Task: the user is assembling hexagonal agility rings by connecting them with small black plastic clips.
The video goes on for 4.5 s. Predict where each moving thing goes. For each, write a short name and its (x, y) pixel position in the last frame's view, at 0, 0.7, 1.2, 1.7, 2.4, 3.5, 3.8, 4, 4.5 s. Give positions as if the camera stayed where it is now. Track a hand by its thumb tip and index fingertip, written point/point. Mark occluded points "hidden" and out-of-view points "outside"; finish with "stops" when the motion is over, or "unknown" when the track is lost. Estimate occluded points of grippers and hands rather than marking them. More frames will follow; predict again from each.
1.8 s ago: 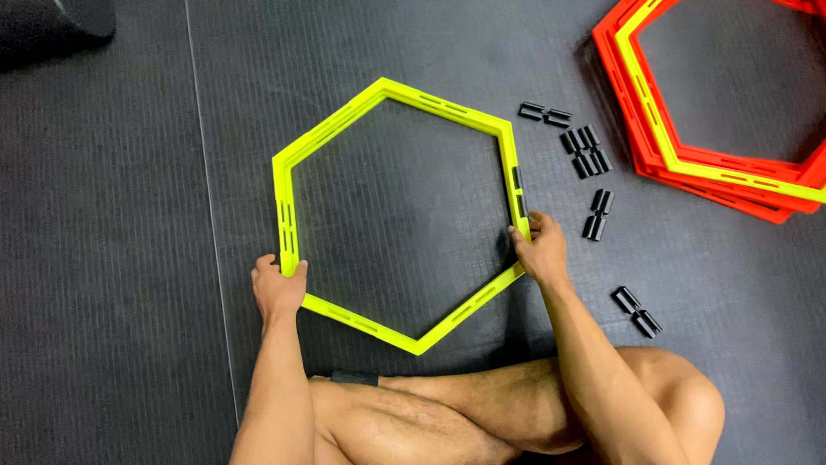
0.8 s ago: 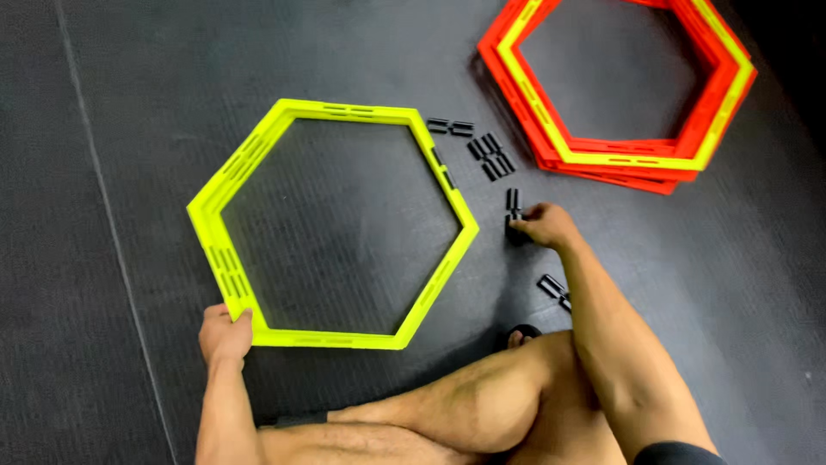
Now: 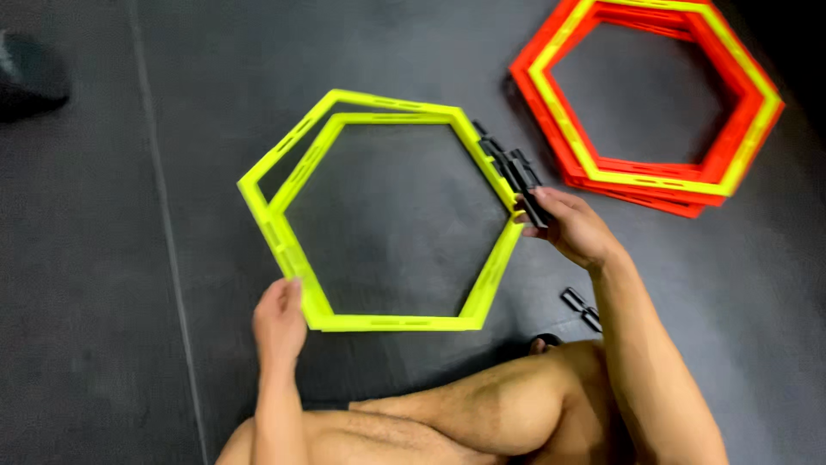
yellow-green hexagonal ring: (381, 211) (395, 233) (384, 231) (380, 227) (376, 226) (385, 233) stops
black plastic clip: (525, 194) (389, 270) (338, 286) (326, 290) (326, 293) (326, 305) stops
left hand: (296, 283)/(299, 282) (329, 307)/(340, 322) (326, 306)/(329, 306) (322, 306)/(327, 309) (297, 288)/(310, 290) (297, 283)/(315, 295) (298, 284)/(320, 304) (293, 283)/(318, 291) (296, 283)/(316, 302)
right hand: (536, 193)/(521, 196) (398, 282)/(405, 255) (352, 284)/(352, 273) (338, 293)/(335, 282) (335, 311)/(333, 293) (333, 329)/(331, 300) (337, 326)/(333, 292) (340, 305)/(332, 293) (332, 320)/(331, 309)

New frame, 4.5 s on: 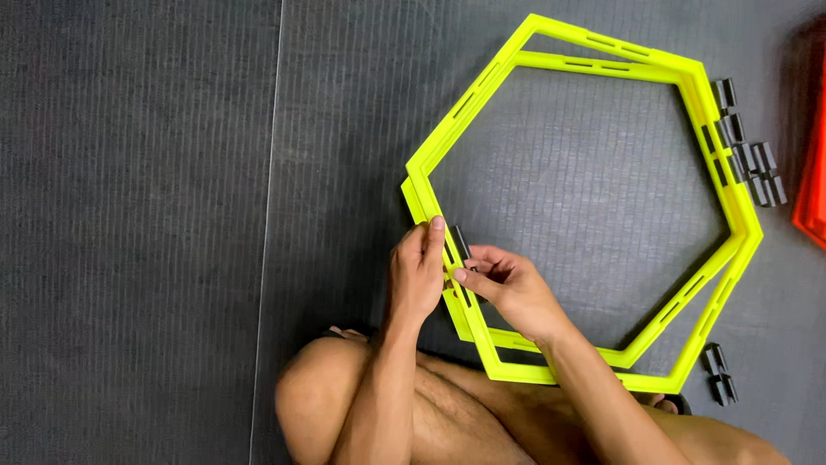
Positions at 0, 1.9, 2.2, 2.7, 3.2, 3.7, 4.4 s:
yellow-green hexagonal ring: (583, 207) (574, 218) (573, 205) (579, 214) (578, 216) (561, 201) (564, 190)
black plastic clip: (467, 261) (466, 263) (467, 253) (469, 268) (475, 286) (481, 301) (481, 286)
left hand: (438, 219)/(444, 244) (440, 218)/(442, 255) (436, 211)/(436, 248) (442, 229)/(442, 252) (448, 247)/(448, 266) (451, 256)/(453, 276) (449, 241)/(464, 240)

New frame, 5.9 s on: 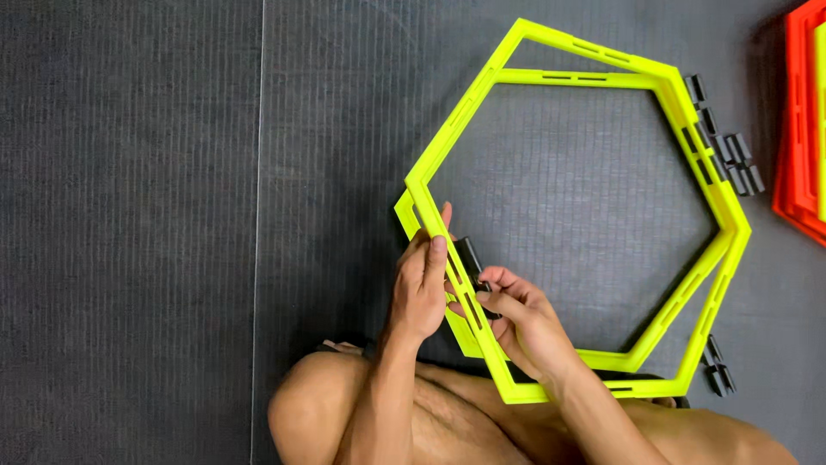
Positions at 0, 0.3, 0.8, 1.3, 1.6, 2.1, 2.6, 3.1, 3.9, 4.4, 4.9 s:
yellow-green hexagonal ring: (578, 214) (576, 207) (573, 210) (562, 217) (562, 211) (558, 208) (558, 200) (559, 197) (558, 198) (555, 196) (558, 207)
black plastic clip: (478, 276) (474, 274) (471, 273) (470, 275) (470, 276) (460, 273) (463, 275) (464, 279) (457, 282) (459, 283) (460, 276)
left hand: (439, 240)/(448, 208) (439, 241)/(451, 210) (443, 242)/(457, 242) (444, 242)/(450, 239) (443, 240)/(448, 273) (427, 234)/(450, 240) (428, 232)/(456, 231) (438, 238)/(450, 250) (430, 231)/(438, 273) (431, 234)/(440, 276) (421, 232)/(453, 240)
right hand: (477, 295)/(472, 278) (472, 298)/(475, 279) (465, 302)/(462, 260) (459, 314)/(459, 318) (454, 313)/(462, 319) (466, 313)/(451, 321) (468, 320)/(451, 322) (459, 314)/(449, 316) (446, 310)/(454, 326) (447, 308)/(456, 329) (467, 299)/(449, 303)

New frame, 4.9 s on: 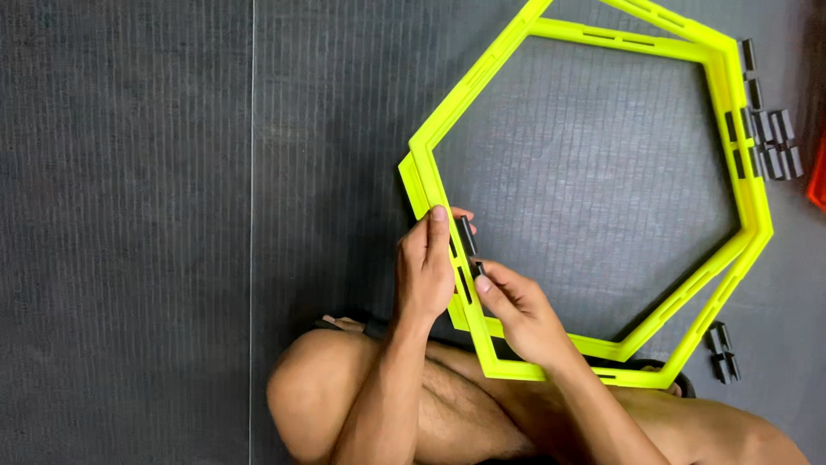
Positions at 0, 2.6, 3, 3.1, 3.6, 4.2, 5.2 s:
yellow-green hexagonal ring: (591, 187) (611, 187) (577, 132) (580, 143) (628, 168) (726, 125) outside
stacked yellow-green hexagonal rings: (578, 187) (578, 187) (578, 187) (578, 187) (578, 187) (578, 187) (557, 195)
black plastic clip: (474, 257) (518, 279) (515, 266) (518, 272) (569, 316) (771, 342) outside
right hand: (480, 282)/(460, 285) (514, 301)/(518, 274) (515, 296)/(518, 266) (520, 301)/(524, 271) (548, 341)/(564, 315) (695, 349)/(731, 325) outside

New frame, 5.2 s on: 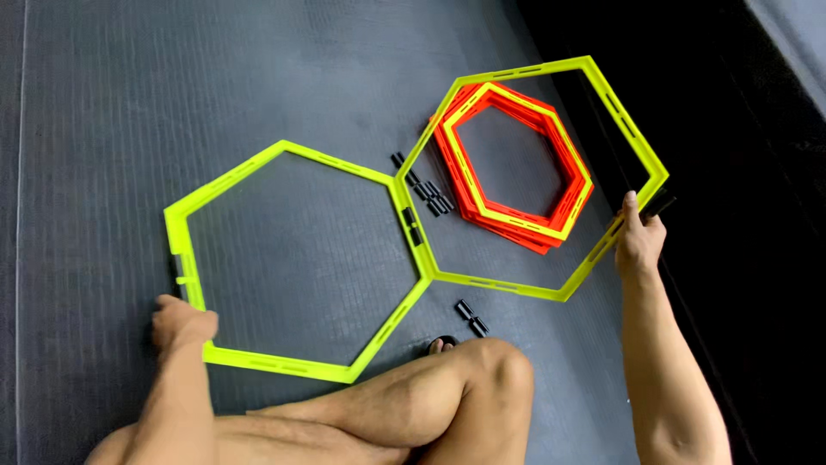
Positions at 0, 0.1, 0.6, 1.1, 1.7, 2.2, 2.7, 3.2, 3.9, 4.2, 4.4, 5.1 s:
yellow-green hexagonal ring: (532, 181) (503, 182) (387, 227) (335, 256) (330, 250) (330, 246) (330, 246) (329, 241) (329, 243) (330, 233) stops
stacked yellow-green hexagonal rings: (297, 262) (261, 265) (102, 233) stops
black plastic clip: (656, 213) (633, 205) (509, 289) (528, 291) (484, 242) (474, 222) (473, 217) (471, 212) (475, 220) stops
left hand: (208, 319)/(167, 307) (164, 323)/(122, 314) (274, 219)/(246, 201) (456, 210)/(454, 214) (452, 233)/(458, 224) (454, 227)/(459, 218) (454, 228)/(455, 216) (477, 250)/(475, 248) (474, 244)/(478, 265) (472, 244)/(467, 269) (469, 242)/(460, 267) (468, 224)/(465, 247)
right hand: (631, 191)/(627, 205) (605, 195)/(606, 207) (466, 290)/(481, 308) (530, 283)/(506, 287) (476, 236)/(471, 229) (469, 210)/(467, 206) (455, 215)/(461, 208) (450, 206)/(456, 218) (463, 215)/(458, 227) (463, 214)/(460, 223) (462, 211)/(467, 223) (464, 192)/(460, 210)

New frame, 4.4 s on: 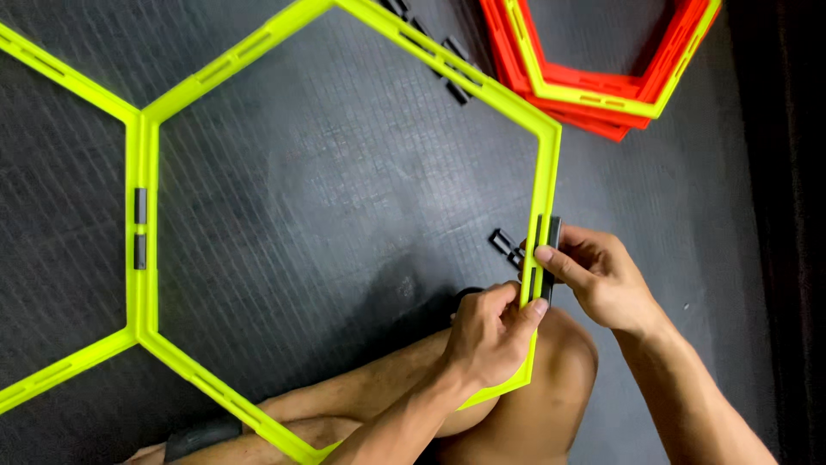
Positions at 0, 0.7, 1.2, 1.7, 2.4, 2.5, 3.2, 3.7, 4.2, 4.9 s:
yellow-green hexagonal ring: (346, 232) (349, 232) (352, 219) (362, 242) (361, 272) (359, 269) (354, 253) (347, 236) (348, 229) (349, 227)
black plastic clip: (551, 258) (554, 263) (558, 259) (560, 266) (607, 282) (609, 282) (578, 248) (561, 255) (559, 261) (553, 263)
left hand: (542, 303)/(517, 324) (550, 283)/(529, 299) (553, 280)/(531, 297) (555, 296)/(535, 313) (550, 303)/(546, 276) (544, 299)/(544, 281) (533, 277)/(544, 272) (539, 280)/(541, 274) (544, 290)/(541, 268) (545, 292)/(535, 273)
right hand: (536, 249)/(538, 266) (547, 223)/(533, 244) (550, 219)/(534, 227) (574, 226)/(549, 234) (641, 245)/(584, 223) (631, 246)/(581, 223) (573, 291)/(569, 288) (572, 298)/(559, 288) (545, 271)/(549, 240) (541, 274)/(543, 272)

